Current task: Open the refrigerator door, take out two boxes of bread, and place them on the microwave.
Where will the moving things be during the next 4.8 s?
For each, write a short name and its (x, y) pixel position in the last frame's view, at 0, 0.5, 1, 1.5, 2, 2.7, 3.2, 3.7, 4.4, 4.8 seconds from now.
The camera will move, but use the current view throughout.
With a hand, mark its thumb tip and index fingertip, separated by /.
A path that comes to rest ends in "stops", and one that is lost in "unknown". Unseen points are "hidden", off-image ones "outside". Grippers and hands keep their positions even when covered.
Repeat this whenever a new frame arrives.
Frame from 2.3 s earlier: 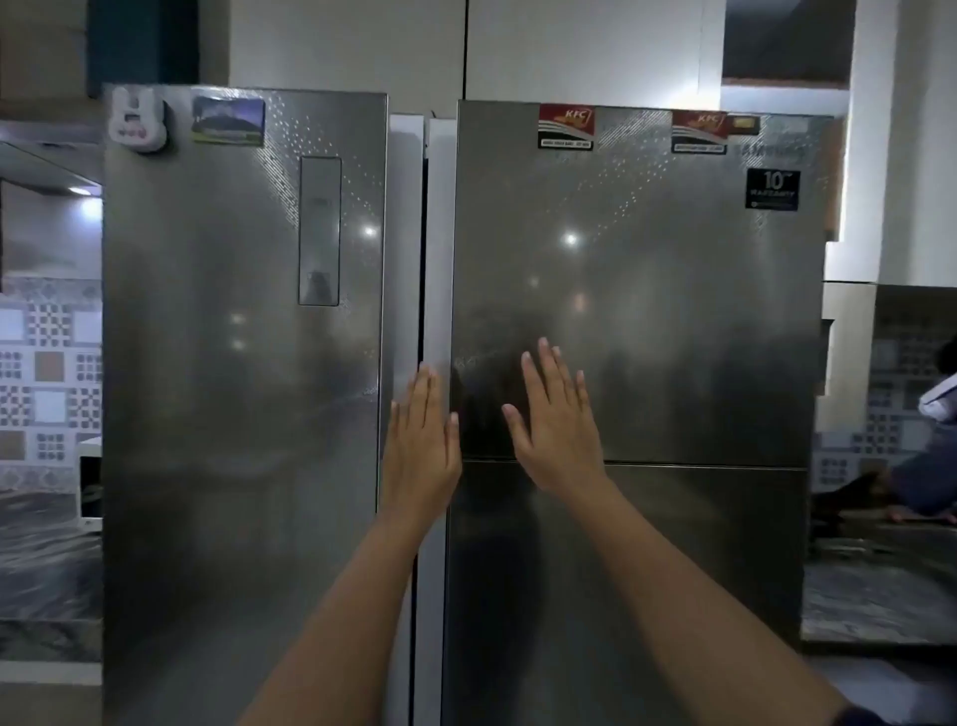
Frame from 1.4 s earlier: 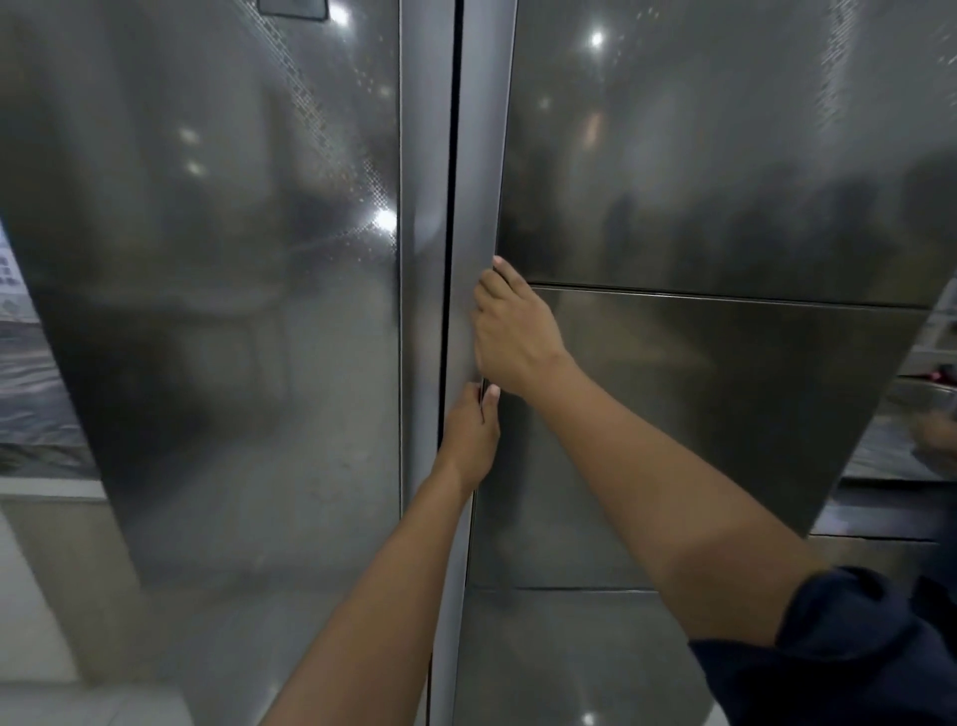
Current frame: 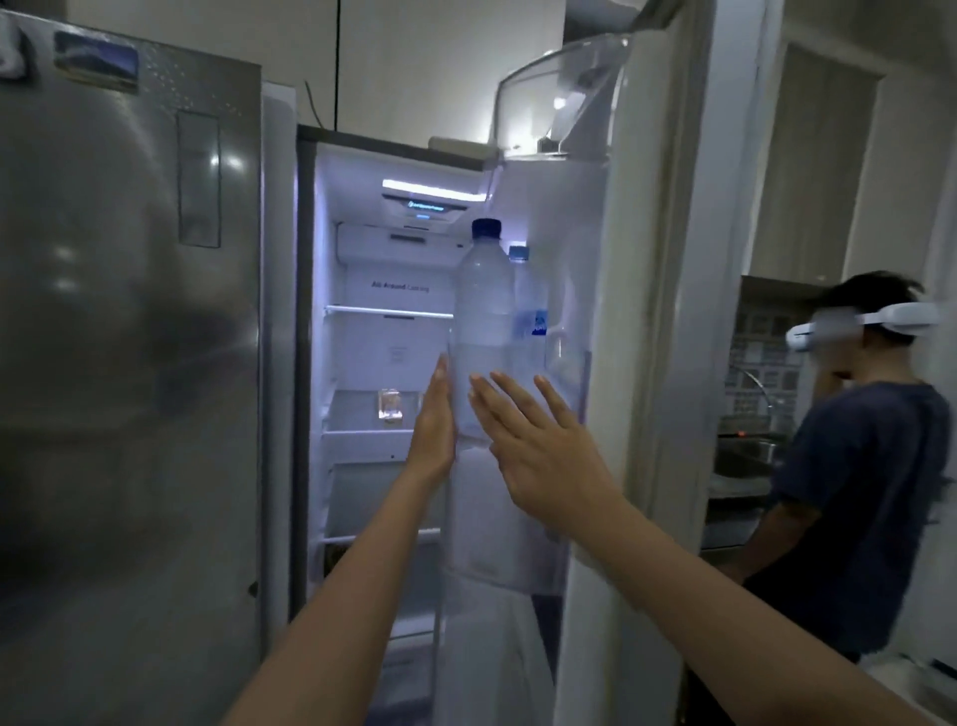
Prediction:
steel refrigerator door with bottle racks: (613, 434) (679, 429) (697, 440) (702, 442) (705, 434) (602, 409) stops
clear plastic box of bread: (390, 404) (390, 404) (390, 404) (390, 404) (390, 404) (390, 404) (390, 404) (390, 404) (398, 403) (410, 407)
left hand: (441, 372)/(452, 362) (553, 363)/(526, 338) (604, 390)/(588, 346) (643, 391)/(634, 351) (626, 418)/(631, 378) (397, 427)/(383, 409) (386, 404)/(359, 400) (404, 412)/(378, 398) (406, 423)/(391, 399) (424, 427)/(393, 402)
right hand: (505, 441)/(485, 390) (607, 418)/(599, 360) (633, 392)/(651, 353) (665, 389)/(689, 352) (672, 403)/(683, 371) (469, 445)/(461, 435) (438, 414)/(447, 410) (415, 405)/(431, 404) (419, 424)/(433, 406) (433, 425)/(449, 400)

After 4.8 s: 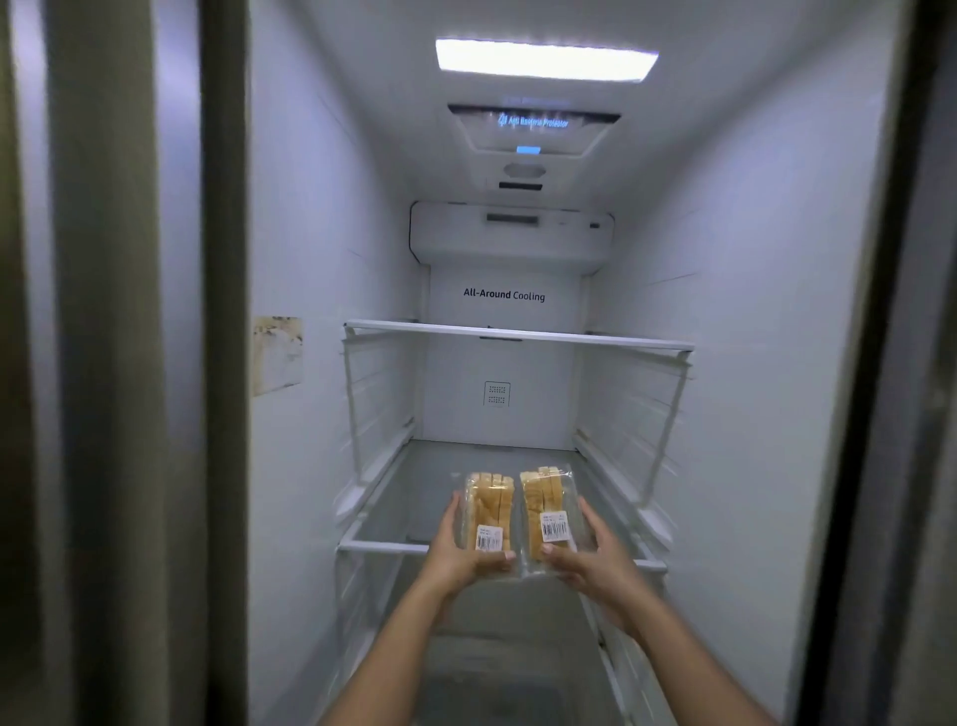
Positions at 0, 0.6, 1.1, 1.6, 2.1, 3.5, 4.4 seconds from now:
clear plastic box of bread: (489, 519) outside hidden hidden hidden outside outside
clear plastic box of bread: (550, 515) outside outside outside outside outside (66, 392)
left hand: (515, 569)/(462, 495) outside unknown
right hand: (537, 560)/(572, 498) outside unknown

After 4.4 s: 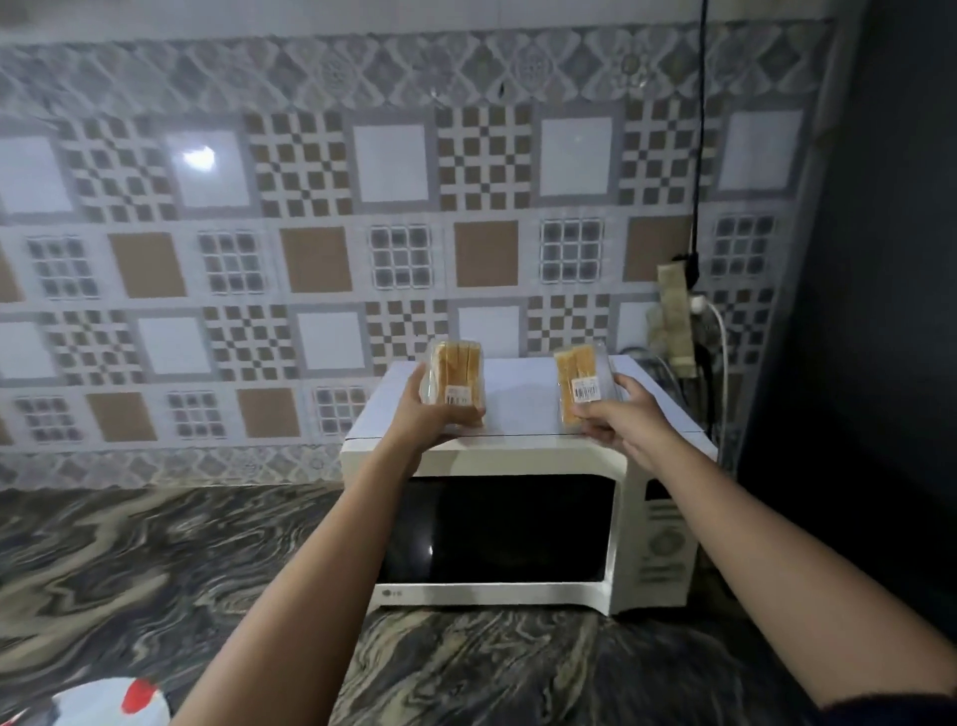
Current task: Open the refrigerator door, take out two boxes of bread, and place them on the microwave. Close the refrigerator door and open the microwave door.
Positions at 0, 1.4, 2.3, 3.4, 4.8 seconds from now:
clear plastic box of bread: (455, 382) (481, 382) (482, 386) hidden hidden
left hand: (481, 421)/(441, 367) (501, 396)/(472, 388) (481, 418)/(441, 406) unknown
right hand: (570, 413)/(603, 376) (558, 403)/(575, 390) (615, 425)/(633, 403) unknown

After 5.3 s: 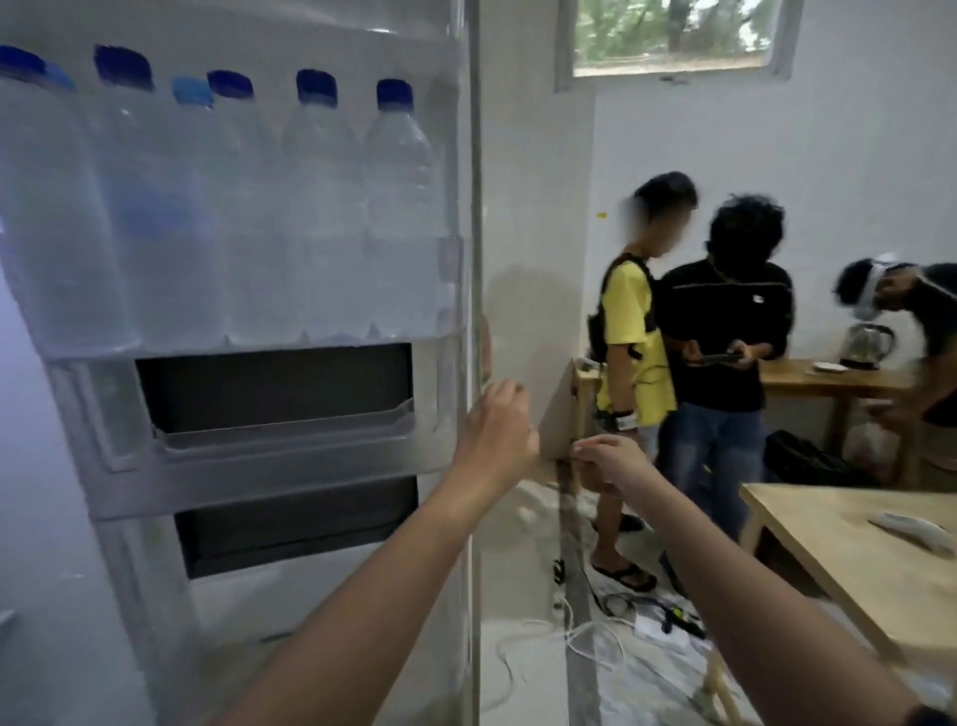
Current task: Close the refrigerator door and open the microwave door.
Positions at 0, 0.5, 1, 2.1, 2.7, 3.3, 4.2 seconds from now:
steel refrigerator door with bottle racks: (277, 412) (313, 415) (316, 442) outside outside outside outside
left hand: (524, 417)/(525, 395) (487, 400)/(473, 364) (467, 445)/(470, 386) outside unknown
right hand: (576, 449)/(570, 453) (473, 366)/(459, 375) (487, 375)/(464, 388) (203, 674)/(194, 658) outside outside outside

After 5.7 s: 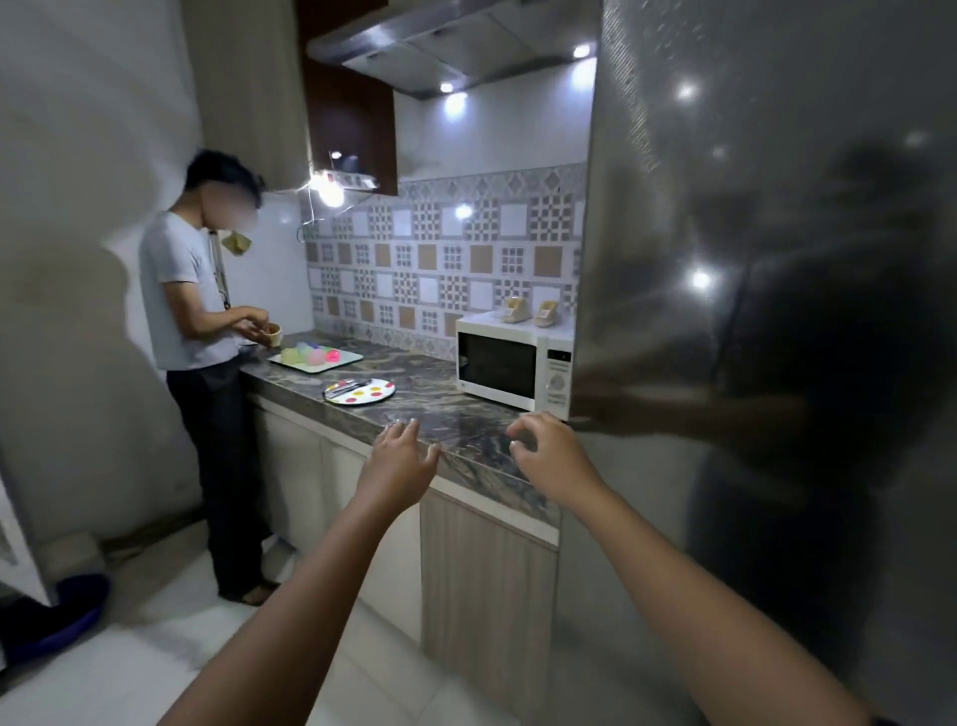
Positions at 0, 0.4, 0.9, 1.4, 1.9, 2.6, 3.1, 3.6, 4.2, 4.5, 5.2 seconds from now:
white microwave door with dark window: (498, 364) (498, 364) (498, 364) (498, 364) (495, 361) (499, 368) (503, 373) (503, 382) (482, 383) (461, 385) (441, 385)
left hand: (438, 441)/(414, 413) (422, 410)/(406, 396) (460, 361)/(455, 354) (521, 359)/(523, 356) (537, 363)/(537, 369) (539, 366)/(533, 374) (539, 367)/(535, 375) (524, 375)/(516, 382) (465, 378)/(461, 389) (416, 377)/(420, 389) (371, 365)/(378, 366)
right hand: (517, 443)/(511, 437) (458, 421)/(454, 421) (501, 372)/(501, 374) (540, 349)/(545, 350) (554, 331)/(562, 328) (558, 330)/(563, 326) (559, 331)/(565, 327) (557, 331)/(566, 328) (475, 338)/(473, 338) (417, 338)/(415, 343) (368, 343)/(378, 330)

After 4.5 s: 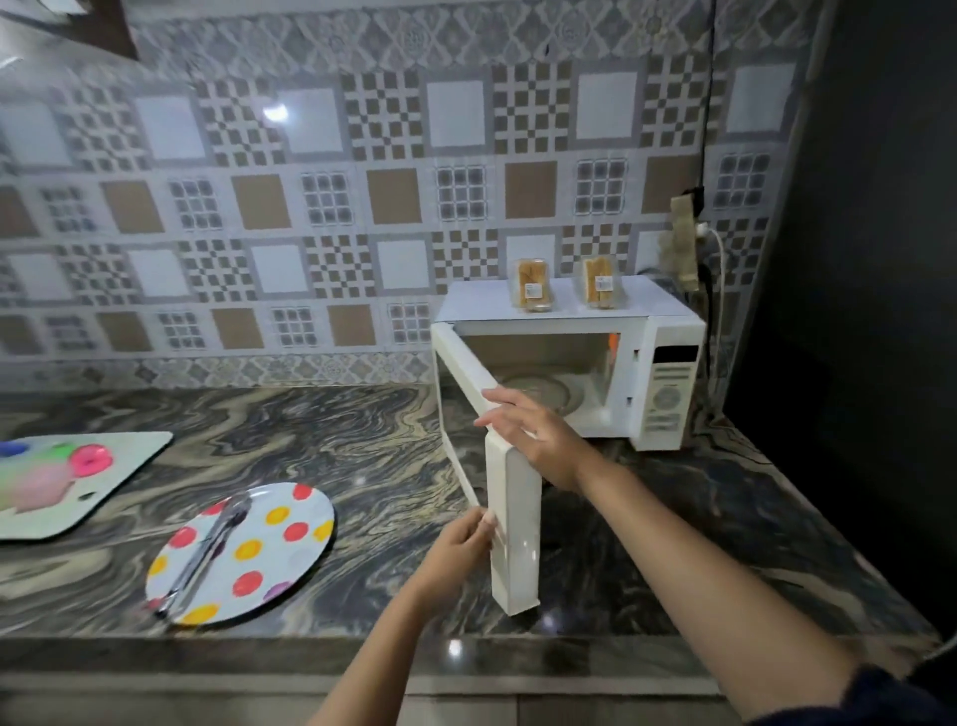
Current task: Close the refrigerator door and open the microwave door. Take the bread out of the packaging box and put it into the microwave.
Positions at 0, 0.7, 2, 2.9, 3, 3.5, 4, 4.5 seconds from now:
clear plastic box of bread: (532, 284) (532, 284) (532, 284) (536, 284) (534, 287) (534, 289) (531, 282) (553, 324)
clear plastic box of bread: (600, 281) (600, 281) (600, 281) (602, 283) (600, 286) (585, 280) (580, 279) (607, 315)
white microwave door with dark window: (478, 449) (414, 452) (384, 423) stops
left hand: (500, 512)/(509, 532) (341, 519)/(339, 503) (519, 462)/(502, 435) (552, 274)/(512, 273) (558, 280)/(517, 284) (556, 293)/(512, 273) (556, 293)/(536, 277) (582, 343)/(545, 304)
right hand: (491, 420)/(472, 429) (327, 470)/(331, 418) (593, 418)/(592, 391) (592, 281)/(615, 274) (584, 284)/(616, 279) (580, 291)/(598, 270) (582, 296)/(586, 269) (610, 337)/(632, 299)

